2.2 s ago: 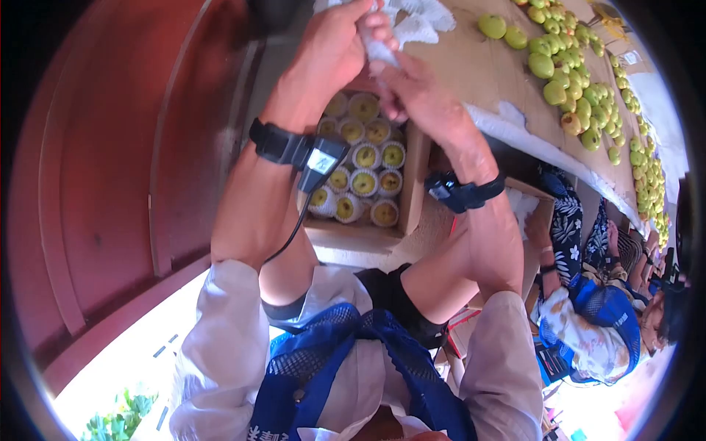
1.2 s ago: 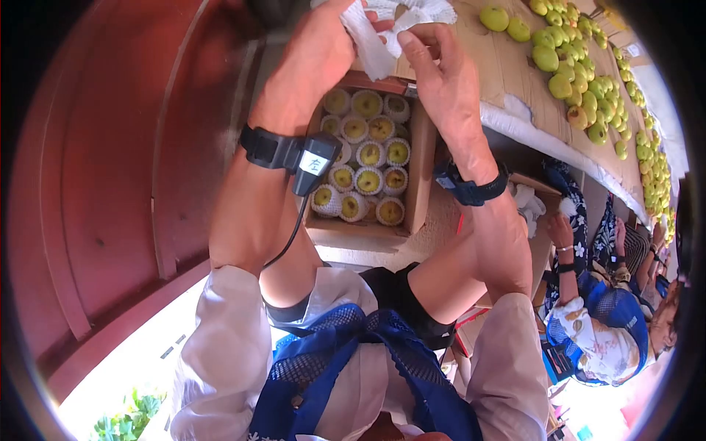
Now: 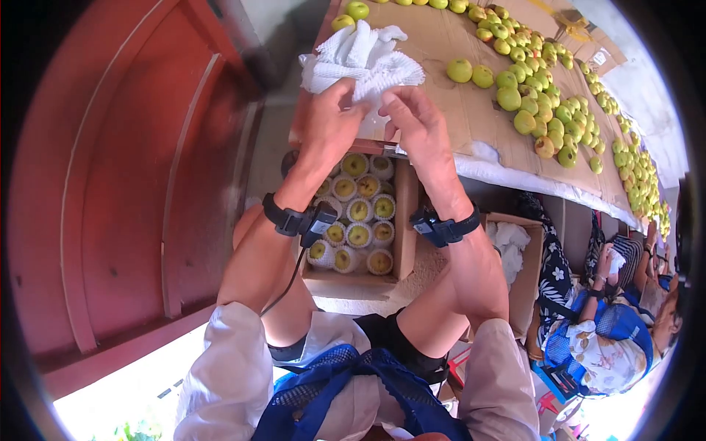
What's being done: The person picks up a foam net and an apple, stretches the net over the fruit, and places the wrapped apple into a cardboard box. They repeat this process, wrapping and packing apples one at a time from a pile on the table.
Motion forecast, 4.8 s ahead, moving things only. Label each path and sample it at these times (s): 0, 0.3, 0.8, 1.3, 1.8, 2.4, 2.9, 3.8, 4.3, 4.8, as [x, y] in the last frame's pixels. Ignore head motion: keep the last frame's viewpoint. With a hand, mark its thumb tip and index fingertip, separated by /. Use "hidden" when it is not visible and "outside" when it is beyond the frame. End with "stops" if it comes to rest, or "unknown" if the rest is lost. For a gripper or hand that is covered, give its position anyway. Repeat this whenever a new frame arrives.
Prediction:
white foam net sleeve: [372, 97] [384, 98] [405, 102] [388, 98] [386, 98] [399, 98] [399, 97] [395, 102] stops
left hand: [366, 104]/[365, 87] [363, 107]/[375, 89] [386, 122]/[394, 90] [379, 94]/[382, 85] [363, 86]/[369, 78] [377, 96]/[384, 89] [367, 88]/[381, 85] [375, 97]/[384, 99] [378, 99]/[384, 100] [379, 99]/[375, 97]
right hand: [387, 99]/[386, 102] [407, 90]/[395, 100] [415, 101]/[409, 96] [396, 98]/[400, 95] [420, 88]/[406, 92] [441, 86]/[415, 80] [429, 90]/[408, 83] [415, 96]/[408, 100] [409, 98]/[405, 101] [413, 92]/[410, 93]

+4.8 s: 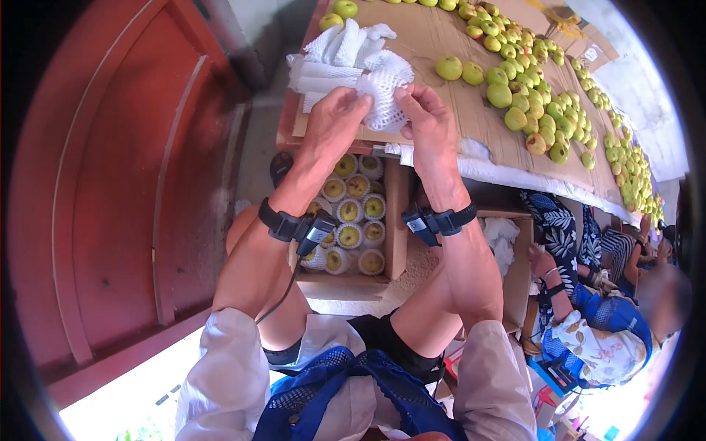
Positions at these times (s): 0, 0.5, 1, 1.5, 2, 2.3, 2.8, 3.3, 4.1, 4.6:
white foam net sleeve: [382, 99] [371, 94] [373, 105] [373, 109] [385, 112] [391, 120] [389, 122] [363, 103] [345, 100] [343, 97]
green apple: [448, 67] [448, 67] [448, 67] [448, 67] [448, 67] [448, 67] [448, 67] [448, 67] [448, 67] [441, 95]
left hand: [368, 98]/[364, 96] [346, 95]/[343, 86] [351, 99]/[350, 82] [348, 100]/[348, 84] [371, 106]/[365, 94] [360, 80]/[375, 83] [370, 91]/[390, 87] [340, 76]/[355, 76] [316, 77]/[336, 70] [316, 75]/[336, 69]
right hand: [402, 91]/[400, 92] [397, 95]/[394, 88] [396, 97]/[389, 95] [392, 100]/[384, 94] [405, 93]/[396, 81] [410, 92]/[395, 78] [411, 91]/[395, 78] [428, 92]/[432, 82] [446, 82]/[446, 54] [442, 109]/[443, 78]

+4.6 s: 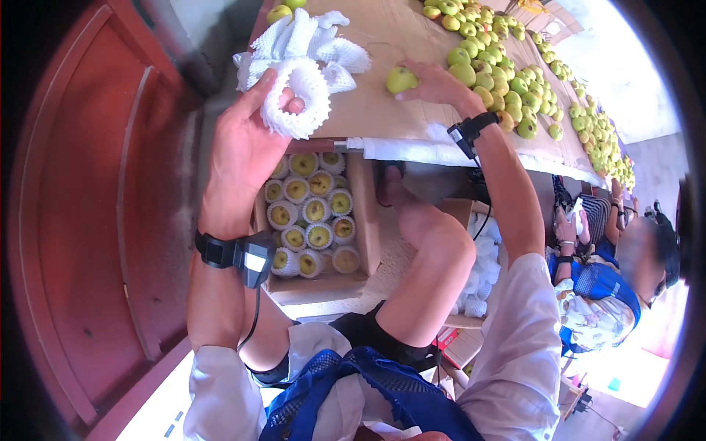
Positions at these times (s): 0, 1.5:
green apple: [402, 80] [421, 100]
right hand: [403, 95]/[402, 63] [437, 88]/[418, 92]

